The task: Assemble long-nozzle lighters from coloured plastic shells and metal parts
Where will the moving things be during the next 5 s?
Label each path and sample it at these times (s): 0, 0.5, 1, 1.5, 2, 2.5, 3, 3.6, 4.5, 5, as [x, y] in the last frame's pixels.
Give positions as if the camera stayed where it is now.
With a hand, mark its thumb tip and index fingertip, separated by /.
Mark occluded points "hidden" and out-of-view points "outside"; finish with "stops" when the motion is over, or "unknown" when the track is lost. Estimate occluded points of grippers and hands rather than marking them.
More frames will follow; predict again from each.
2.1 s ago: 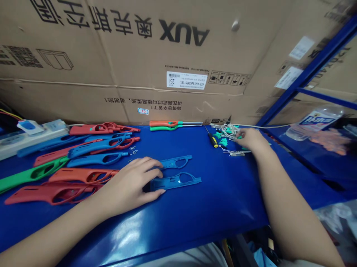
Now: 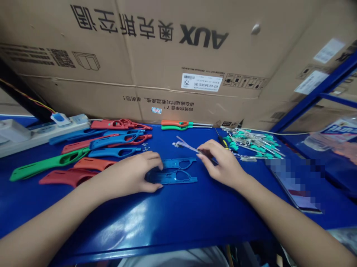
metal nozzle with green tip and tube: [200, 152] [199, 159] [201, 163] [205, 176] [206, 177] [205, 177] [205, 176] stops
left hand: [162, 183]/[163, 172] [174, 168]/[178, 162] [172, 162]/[175, 158] [169, 172]/[173, 172] [170, 174]/[174, 175] [171, 175]/[176, 175] [171, 176]/[176, 177] [166, 189]/[171, 176] [174, 184]/[183, 173] [173, 183]/[178, 175]
right hand: [202, 156]/[199, 152] [198, 163]/[193, 159] [200, 168]/[199, 167] [200, 178]/[199, 179] [200, 179]/[201, 179] [200, 177]/[200, 180] [201, 177]/[206, 184] [202, 177]/[206, 184] [186, 174]/[185, 178] [200, 177]/[204, 176]

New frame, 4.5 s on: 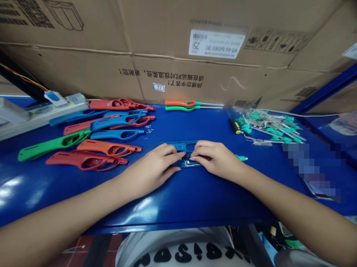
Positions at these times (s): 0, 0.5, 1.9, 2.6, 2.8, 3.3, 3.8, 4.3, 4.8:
small green plastic trigger: hidden hidden hidden hidden hidden [249, 127] [230, 124] [213, 144] [210, 149]
left hand: [180, 167]/[189, 156] [179, 166]/[184, 158] [177, 164]/[186, 164] [176, 165]/[187, 164] [176, 164]/[187, 163] [176, 165]/[184, 163] [177, 164]/[186, 163] [177, 163]/[185, 159] [178, 163]/[186, 158]
right hand: [193, 157]/[191, 161] [208, 160]/[212, 159] [198, 161]/[201, 163] [201, 155]/[196, 154] [228, 124]/[223, 121] [248, 130]/[251, 130] [232, 126]/[235, 127] [214, 145]/[209, 142] [215, 148]/[209, 146]

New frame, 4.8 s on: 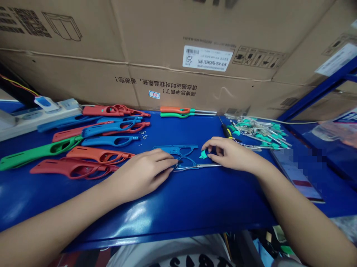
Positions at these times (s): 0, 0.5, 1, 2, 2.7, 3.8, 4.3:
small green plastic trigger: [204, 155] [204, 156] [202, 156] [202, 150] [181, 166] stops
left hand: [172, 170]/[180, 164] [172, 169]/[181, 162] [174, 171]/[182, 161] [176, 175]/[180, 162] stops
right hand: [209, 154]/[203, 153] [209, 153]/[212, 157] [205, 155]/[206, 157] [207, 154]/[208, 152] [189, 167]/[189, 169] [192, 170]/[190, 172] [191, 171]/[189, 173]

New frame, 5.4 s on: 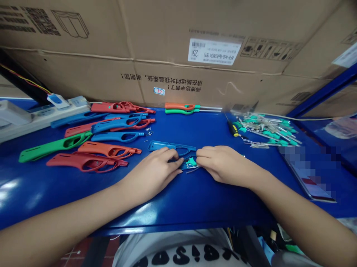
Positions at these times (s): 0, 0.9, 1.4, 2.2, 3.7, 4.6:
small metal igniter with wire: hidden hidden [254, 122] [182, 158] [180, 156] [182, 158]
left hand: [181, 170]/[184, 162] [180, 169]/[186, 162] [180, 169]/[188, 160] [186, 163]/[194, 159] [181, 159]/[185, 159] [184, 160]/[187, 161]
right hand: [202, 163]/[203, 168] [255, 129]/[252, 126] [252, 125]/[252, 124] [189, 169]/[189, 165] [191, 161]/[191, 162] [192, 159]/[191, 160]

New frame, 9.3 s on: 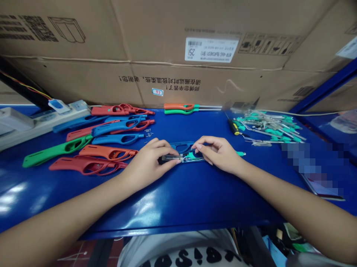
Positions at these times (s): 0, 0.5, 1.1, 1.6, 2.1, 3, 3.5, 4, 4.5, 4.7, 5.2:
small metal igniter with wire: [177, 157] [178, 159] [179, 159] [178, 160] [179, 160] [180, 161] [182, 161] [182, 161] stops
left hand: [179, 161]/[180, 158] [176, 161]/[180, 160] [174, 161]/[179, 160] [172, 161]/[177, 157] [172, 161]/[175, 161] [178, 162]/[181, 161] [176, 161]/[184, 161] [176, 162]/[185, 161] [177, 162]/[184, 163] stops
right hand: [194, 146]/[193, 150] [194, 147]/[193, 150] [193, 148]/[191, 151] [193, 152]/[189, 153] [196, 163]/[184, 160] [195, 170]/[184, 159] [197, 165]/[185, 153] [197, 160]/[192, 157] [202, 159]/[196, 160] stops

